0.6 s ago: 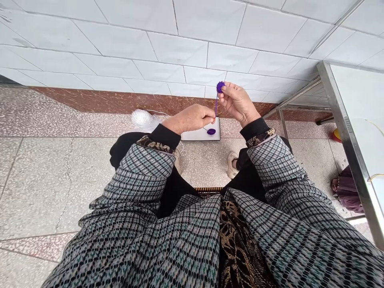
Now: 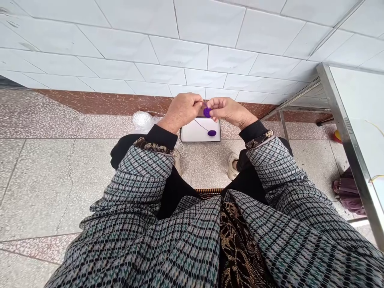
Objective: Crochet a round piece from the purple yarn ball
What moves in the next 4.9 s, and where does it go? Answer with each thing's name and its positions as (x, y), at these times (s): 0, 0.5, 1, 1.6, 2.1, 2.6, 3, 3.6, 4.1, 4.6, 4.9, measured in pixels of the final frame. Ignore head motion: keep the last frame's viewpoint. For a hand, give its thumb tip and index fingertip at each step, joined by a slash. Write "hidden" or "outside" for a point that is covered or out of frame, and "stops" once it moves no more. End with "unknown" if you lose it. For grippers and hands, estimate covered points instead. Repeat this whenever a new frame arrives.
small purple yarn ball: (207, 112) (212, 106) (220, 88) (215, 93) (212, 99) (207, 112) (211, 102) (206, 105) (202, 121) (208, 112) (204, 109)
left hand: (199, 104)/(201, 110) (209, 116)/(209, 123) (208, 113)/(208, 120) (204, 108)/(204, 114) (206, 108)/(205, 115) (199, 106)/(201, 112) (208, 123)/(208, 129) (203, 118)/(202, 124) (196, 111)/(197, 116) (202, 115)/(204, 121) (197, 111)/(199, 116)
right hand: (202, 117)/(208, 110) (205, 114)/(210, 106) (209, 89)/(218, 90) (206, 98)/(215, 95) (203, 103)/(213, 98) (203, 116)/(206, 109) (205, 104)/(212, 99) (202, 108)/(206, 105) (200, 124)/(202, 118) (204, 118)/(207, 110) (200, 113)/(204, 105)

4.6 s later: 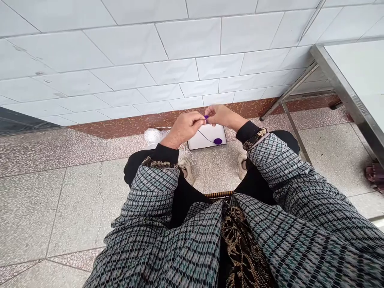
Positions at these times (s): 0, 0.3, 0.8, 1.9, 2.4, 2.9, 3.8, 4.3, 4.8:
small purple yarn ball: (206, 118) (201, 116) (207, 120) (203, 115) (206, 124) (207, 105) (206, 121) (206, 111) (203, 105)
left hand: (201, 122)/(204, 127) (197, 119)/(199, 123) (203, 125)/(204, 130) (200, 120)/(202, 124) (201, 122)/(203, 127) (206, 121)/(208, 127) (201, 121)/(203, 126) (211, 129)/(211, 135) (201, 113)/(203, 119)
right hand: (204, 124)/(205, 116) (198, 120)/(200, 112) (206, 126)/(206, 120) (200, 120)/(203, 112) (207, 128)/(204, 124) (201, 108)/(207, 105) (206, 126)/(205, 118) (204, 117)/(206, 110) (199, 110)/(201, 104)

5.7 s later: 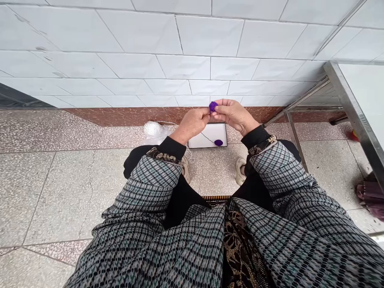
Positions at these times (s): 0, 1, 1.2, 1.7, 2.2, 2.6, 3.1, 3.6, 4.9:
small purple yarn ball: (213, 106) (217, 109) (212, 120) (214, 109) (210, 116) (217, 109) stops
left hand: (209, 116)/(210, 122) (214, 127)/(215, 133) (206, 117)/(209, 122) (212, 120)/(214, 125) (204, 112)/(206, 117) (213, 123)/(215, 129) (213, 124)/(214, 130) (214, 127)/(215, 133) (213, 123)/(213, 128)
right hand: (207, 110)/(213, 106) (213, 112)/(218, 105) (214, 125)/(211, 117) (211, 111)/(215, 108) (206, 120)/(209, 114) (210, 114)/(216, 109) (212, 108)/(218, 106) stops

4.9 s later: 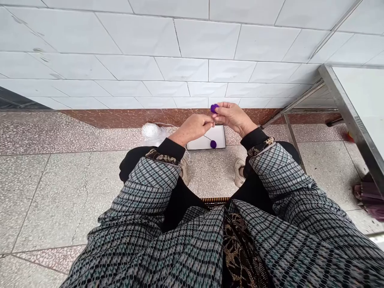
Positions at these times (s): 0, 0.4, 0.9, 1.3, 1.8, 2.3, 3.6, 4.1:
small purple yarn ball: (214, 109) (209, 120) (216, 112) (212, 112) (211, 124) (217, 110) (215, 111) (209, 121)
left hand: (211, 124)/(211, 130) (202, 115)/(205, 119) (213, 129)/(214, 134) (207, 119)/(208, 123) (208, 119)/(210, 123) (214, 125)/(214, 130) (213, 131)/(213, 136) (205, 117)/(206, 122)
right hand: (210, 111)/(214, 109) (206, 124)/(208, 119) (212, 115)/(217, 111) (206, 116)/(211, 109) (210, 129)/(210, 122) (208, 113)/(217, 109) (208, 114)/(216, 110) (206, 125)/(209, 120)

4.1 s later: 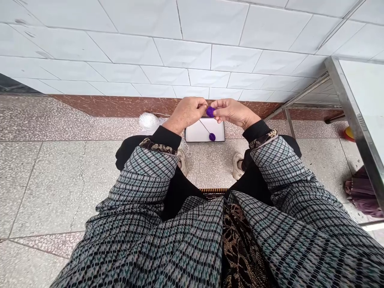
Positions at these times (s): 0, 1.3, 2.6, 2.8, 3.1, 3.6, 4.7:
small purple yarn ball: (210, 112) (213, 103) (215, 109) (210, 118) (213, 105) (212, 116) (217, 101)
left hand: (205, 108)/(206, 113) (212, 121)/(210, 126) (212, 120)/(212, 126) (206, 113)/(208, 119) (206, 111)/(207, 117) (208, 115)/(209, 120) (213, 116)/(212, 122)
right hand: (206, 116)/(210, 110) (206, 104)/(214, 101) (208, 110)/(215, 107) (209, 122)/(209, 117) (208, 108)/(212, 103) (210, 120)/(211, 114) (211, 103)/(219, 99)

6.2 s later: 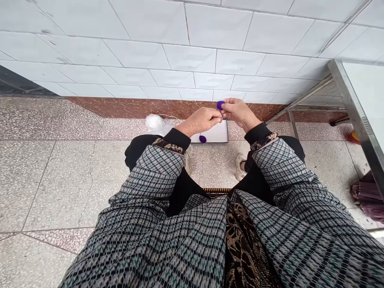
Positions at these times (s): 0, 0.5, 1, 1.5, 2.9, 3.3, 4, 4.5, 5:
small purple yarn ball: (220, 105) (226, 95) (215, 118) (221, 105) (224, 100) (215, 116) (217, 108) (220, 109) (223, 102)
left hand: (218, 119)/(217, 124) (213, 111)/(213, 116) (210, 111)/(210, 116) (217, 118)/(215, 124) (218, 121)/(217, 126) (210, 109)/(211, 115) (212, 115)/(213, 120) (214, 117)/(215, 123) (218, 120)/(217, 125)
right hand: (213, 107)/(221, 105) (216, 95)/(224, 97) (213, 123)/(215, 116) (215, 108)/(220, 102) (215, 103)/(224, 100) (213, 121)/(215, 114) (212, 111)/(217, 105) (215, 114)/(220, 108) (214, 104)/(223, 101)

